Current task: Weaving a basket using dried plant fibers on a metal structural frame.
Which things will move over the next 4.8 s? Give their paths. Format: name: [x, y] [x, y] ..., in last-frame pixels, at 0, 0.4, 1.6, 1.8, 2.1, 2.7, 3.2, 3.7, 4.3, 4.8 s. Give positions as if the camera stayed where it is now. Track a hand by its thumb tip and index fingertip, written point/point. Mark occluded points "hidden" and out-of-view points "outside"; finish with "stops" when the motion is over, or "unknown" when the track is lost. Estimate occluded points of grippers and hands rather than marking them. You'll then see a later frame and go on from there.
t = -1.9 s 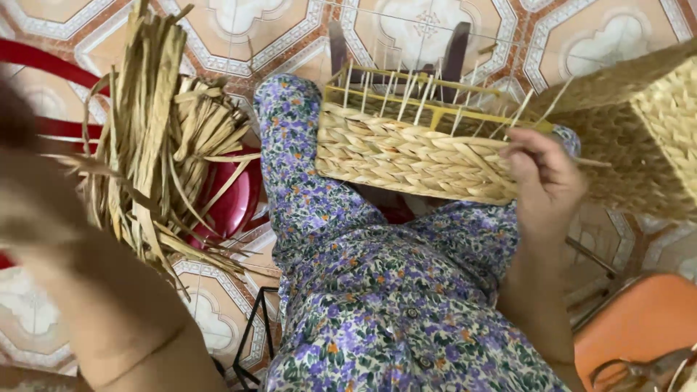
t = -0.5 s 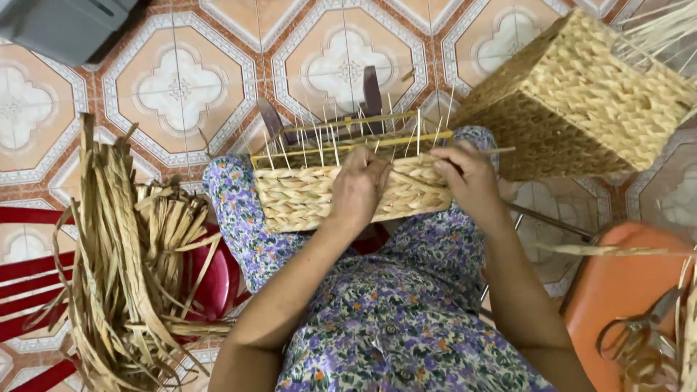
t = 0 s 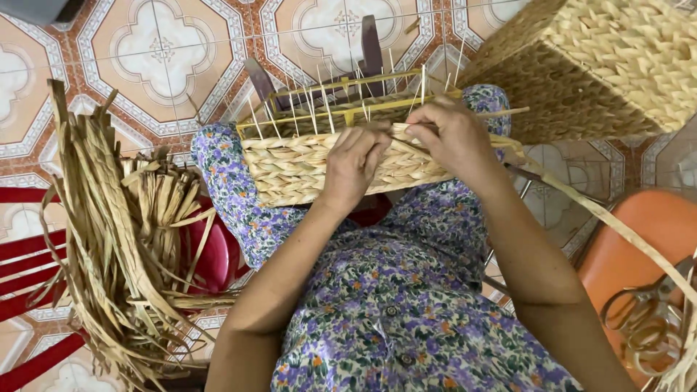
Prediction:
long dried fiber strand: [583, 200] [575, 196] [510, 169] [520, 195] [491, 193] [537, 202] [509, 87] [480, 92] [474, 127] [478, 124]
left hand: [387, 144]/[383, 140] [392, 149]/[386, 145] [399, 134]/[399, 131] [398, 126]/[405, 133] [414, 128]/[421, 128] [409, 120]/[406, 117] [419, 122]/[414, 113] [413, 123]/[415, 120] [426, 120]/[435, 123] [425, 121]/[421, 103]
right hand: [408, 130]/[412, 123] [398, 138]/[405, 130] [415, 122]/[412, 119] [423, 132]/[417, 126] [463, 127]/[470, 120] [432, 169]/[443, 158] [438, 137]/[431, 128] [444, 113]/[440, 112] [490, 127]/[492, 123] [445, 171]/[463, 146]

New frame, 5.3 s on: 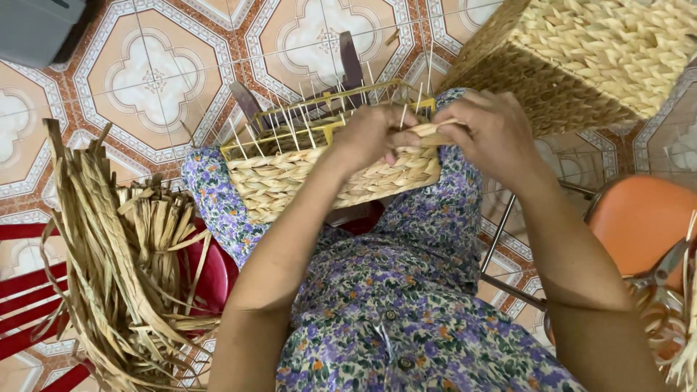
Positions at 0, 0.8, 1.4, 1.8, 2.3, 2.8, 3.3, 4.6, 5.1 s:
partly woven basket on yellow metal frame: [330, 162] [329, 165] [329, 163] [329, 160] [338, 148] [341, 136] [341, 146] [339, 150] [336, 153]
long dried fiber strand: [436, 131] [471, 87] [449, 152] [435, 150] [465, 85] [433, 53] [435, 84] [475, 63] [483, 105]
left hand: [419, 142]/[421, 136] [405, 119]/[408, 123] [418, 119]/[423, 118] [415, 117]/[419, 108] [431, 119]/[421, 111] [436, 120]/[431, 93] [431, 107]/[424, 93] [423, 110]/[420, 107] [411, 104]/[415, 109]
right hand: [439, 134]/[444, 131] [426, 125]/[425, 129] [443, 130]/[448, 127] [445, 158]/[450, 147] [476, 85]/[481, 75] [441, 99]/[438, 86] [438, 103]/[441, 92] [483, 109]/[479, 101] [508, 118]/[498, 119]

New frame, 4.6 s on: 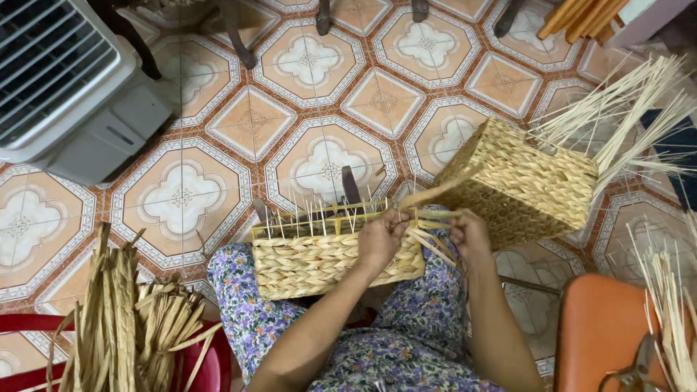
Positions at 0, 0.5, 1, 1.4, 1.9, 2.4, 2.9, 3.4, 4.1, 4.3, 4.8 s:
partly woven basket on yellow metal frame: [338, 254] [335, 256] [343, 256] [347, 259] [332, 252] [332, 255] [326, 262] [365, 254] [349, 275] [349, 277] [343, 281]
long dried fiber strand: [444, 187] [455, 218] [470, 232] [491, 259] [433, 229] [486, 216] [438, 216] [380, 212] [370, 237] [392, 257] [388, 297]
left hand: [406, 223]/[404, 220] [396, 218]/[399, 222] [385, 218]/[390, 216] [411, 241]/[415, 234] [401, 235]/[412, 218] [415, 230]/[416, 227] [394, 210]/[391, 206] [295, 263]/[296, 248] [290, 297]/[282, 291] [297, 299]/[291, 293] [289, 295]/[292, 286]
right hand: [457, 220]/[454, 214] [479, 227]/[471, 227] [503, 241]/[497, 241] [539, 264]/[531, 264] [436, 243]/[441, 234] [427, 221]/[423, 217] [450, 244]/[446, 236] [426, 261]/[434, 234] [406, 284]/[416, 250] [405, 284]/[414, 248] [309, 282]/[296, 259]

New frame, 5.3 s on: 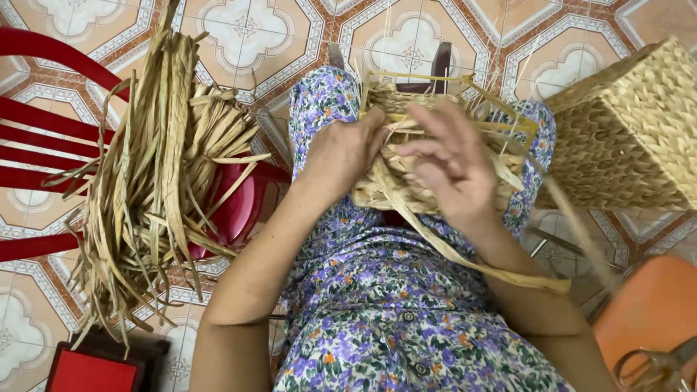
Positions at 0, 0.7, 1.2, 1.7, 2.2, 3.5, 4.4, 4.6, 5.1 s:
long dried fiber strand: [534, 163] [532, 175] [522, 156] [509, 179] [545, 106] [411, 128] [417, 126] [433, 133] [425, 118]
left hand: [388, 131]/[378, 127] [376, 119]/[382, 123] [398, 143]/[396, 141] [396, 153]/[374, 152] [385, 131]/[377, 131] [379, 127]/[376, 119] [376, 140]/[375, 127] [403, 138]/[406, 123] [390, 127]/[390, 127]
right hand: [408, 161]/[420, 141] [407, 186]/[394, 166] [442, 136]/[440, 111] [388, 133]/[386, 125] [405, 101]/[391, 87] [410, 131]/[401, 119] [431, 128]/[426, 127] [448, 128]/[436, 131] [452, 82]/[441, 83]

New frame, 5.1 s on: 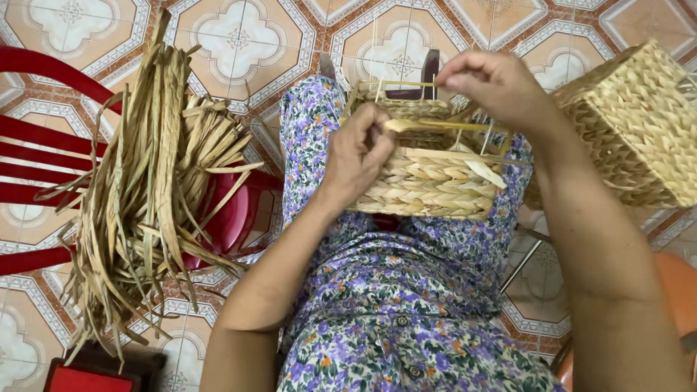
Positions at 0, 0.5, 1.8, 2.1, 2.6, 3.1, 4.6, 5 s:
partly woven basket on yellow metal frame: [425, 158] [416, 159] [422, 161] [429, 162] [428, 167] [427, 164] [413, 160] [409, 160]
long dried fiber strand: [419, 126] [379, 109] [312, 189] [335, 192] [319, 178] [306, 175] [288, 160] [255, 188]
left hand: [386, 135]/[386, 135] [338, 107]/[343, 108] [370, 157]/[378, 135] [371, 150]/[368, 131] [373, 128]/[364, 124] [376, 140]/[364, 135] [333, 171]/[340, 167] [280, 189]/[273, 198]
right hand: [444, 91]/[434, 92] [434, 142]/[429, 141] [391, 122]/[385, 117] [399, 127]/[366, 103] [364, 122]/[359, 100] [369, 121]/[366, 88] [394, 114]/[387, 109] [379, 150]/[369, 133]

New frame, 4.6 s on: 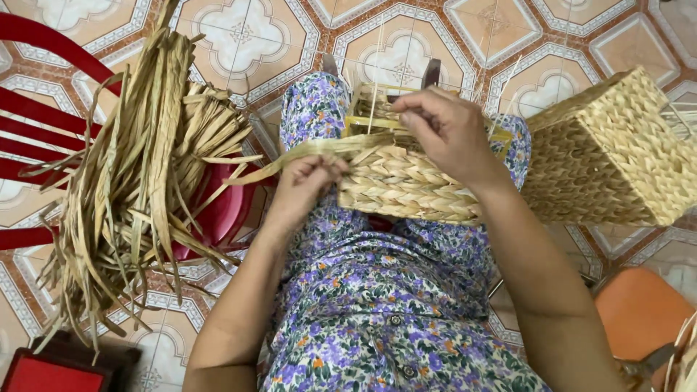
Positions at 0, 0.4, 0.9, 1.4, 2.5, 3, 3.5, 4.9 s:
long dried fiber strand: [294, 155] [261, 180] [214, 213] [313, 123] [284, 168] [291, 169] [293, 168] [267, 182]
left hand: [337, 169]/[345, 165] [287, 182]/[278, 191] [280, 157]/[295, 159] [380, 137]/[375, 128] outside unknown
right hand: [404, 117]/[398, 111] [387, 150]/[378, 133] [377, 149]/[377, 137] [389, 126]/[387, 120] [370, 127]/[373, 123] [368, 132]/[372, 129] [370, 131]/[374, 129] [369, 141]/[366, 130]

